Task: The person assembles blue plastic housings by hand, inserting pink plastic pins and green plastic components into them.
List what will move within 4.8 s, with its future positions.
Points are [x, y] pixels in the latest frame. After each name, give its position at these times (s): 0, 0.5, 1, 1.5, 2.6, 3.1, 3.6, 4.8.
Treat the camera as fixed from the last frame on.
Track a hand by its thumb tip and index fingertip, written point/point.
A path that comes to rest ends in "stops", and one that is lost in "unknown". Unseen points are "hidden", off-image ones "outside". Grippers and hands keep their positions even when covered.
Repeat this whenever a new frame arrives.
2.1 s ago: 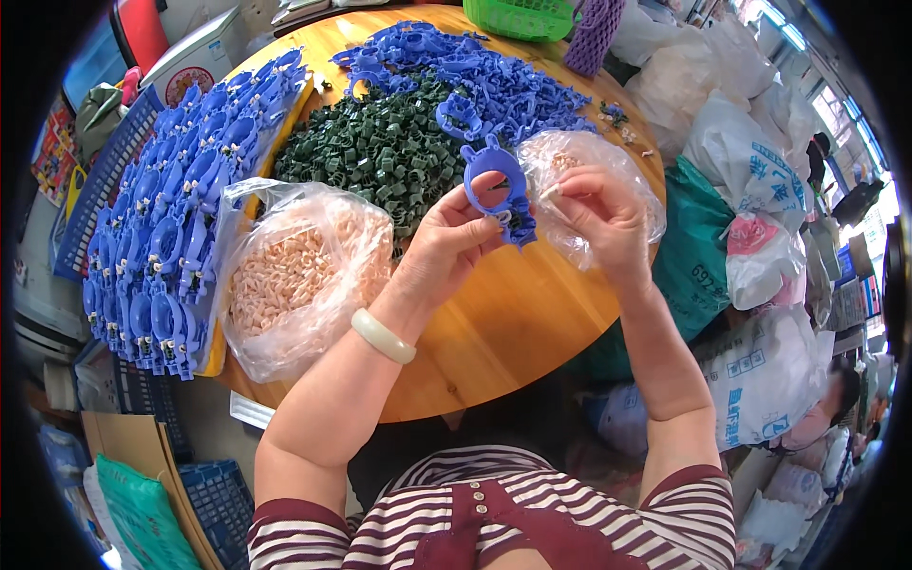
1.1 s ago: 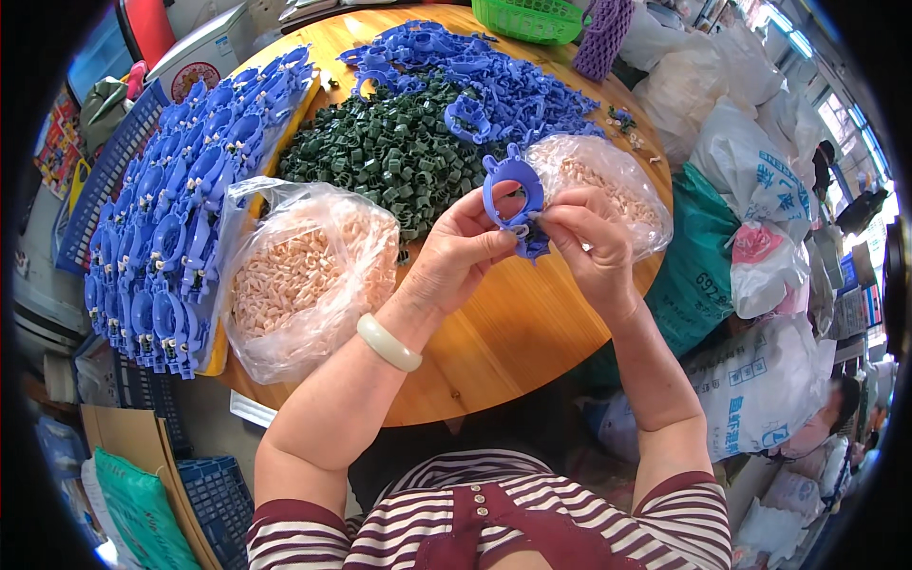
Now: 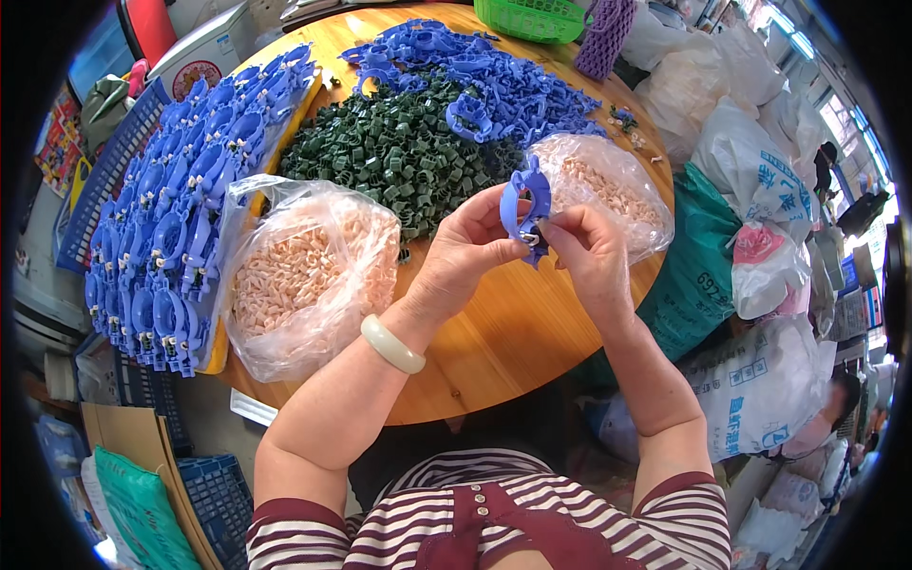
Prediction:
blue ring-shaped plastic housing: [527, 211] [528, 212] [530, 215] [526, 210] [543, 224] [540, 212] [517, 227] [470, 200]
left hand: [528, 245]/[524, 187] [527, 249]/[525, 191] [530, 249]/[526, 191] [523, 243]/[519, 187] [527, 239]/[519, 191] [537, 269]/[565, 236] [493, 214]/[501, 193] [433, 186]/[442, 169]
right hand: [544, 229]/[548, 230] [551, 234]/[555, 231] [551, 230]/[552, 236] [551, 228]/[556, 230] [555, 186]/[548, 184] [548, 188]/[538, 191] [531, 213]/[536, 231] [512, 213]/[509, 201]

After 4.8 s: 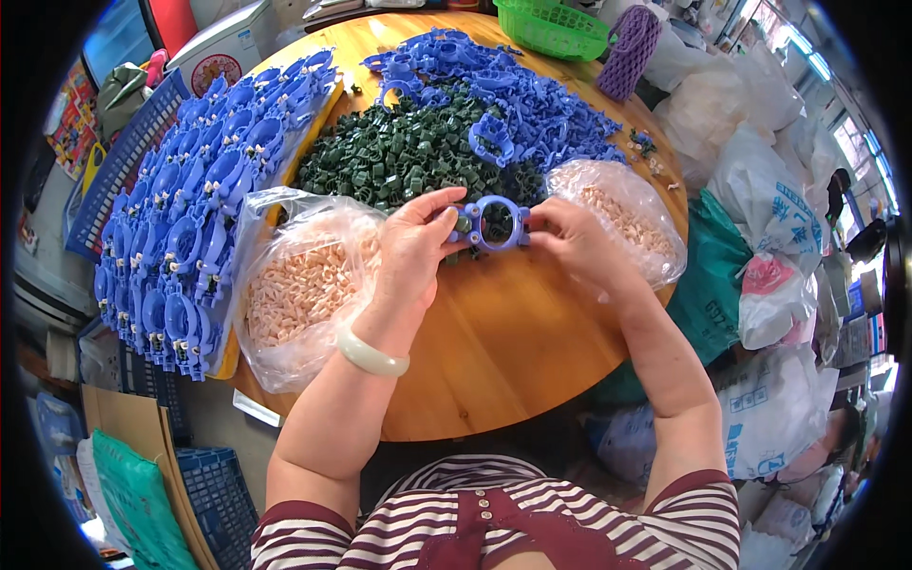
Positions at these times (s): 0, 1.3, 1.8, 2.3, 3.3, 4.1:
blue ring-shaped plastic housing: [489, 224] [502, 240] [507, 235] [509, 234] [517, 262] [516, 272]
small blue plastic piece: hidden hidden [548, 239] [546, 278] [518, 237] hidden
left hand: [453, 208]/[463, 192] [469, 225]/[478, 209] [468, 217]/[482, 204] [463, 215]/[480, 203] [492, 234]/[499, 220] [490, 242]/[499, 228]
right hand: [529, 238]/[528, 226] [540, 211]/[536, 193] [564, 225]/[561, 229] [560, 280]/[551, 261] [533, 245]/[519, 226] [526, 253]/[515, 237]

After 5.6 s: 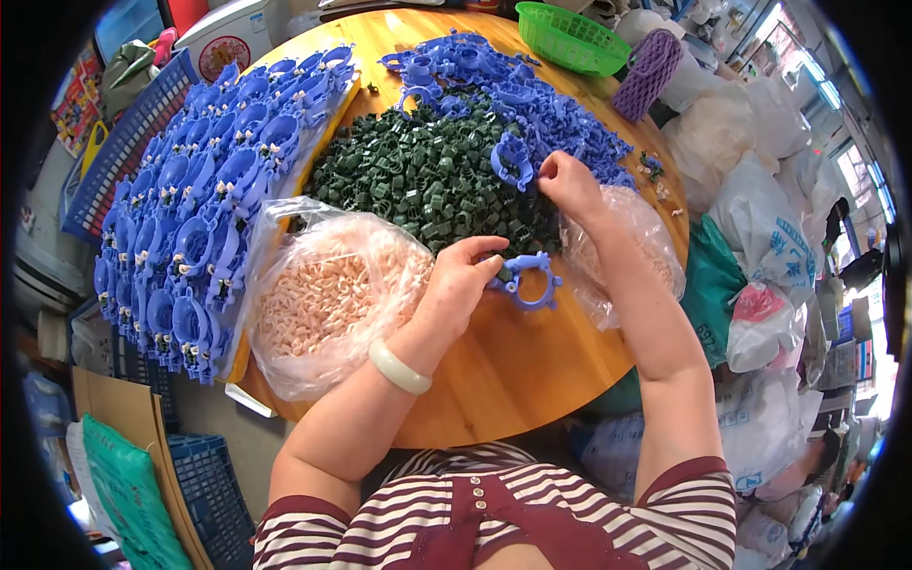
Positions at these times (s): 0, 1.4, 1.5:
blue ring-shaped plastic housing: [526, 281] [517, 259] [517, 259]
left hand: [500, 258]/[506, 245] [484, 240]/[491, 229] [485, 241]/[491, 230]
right hand: [542, 179]/[544, 171] [556, 314]/[563, 307] [556, 317]/[562, 307]

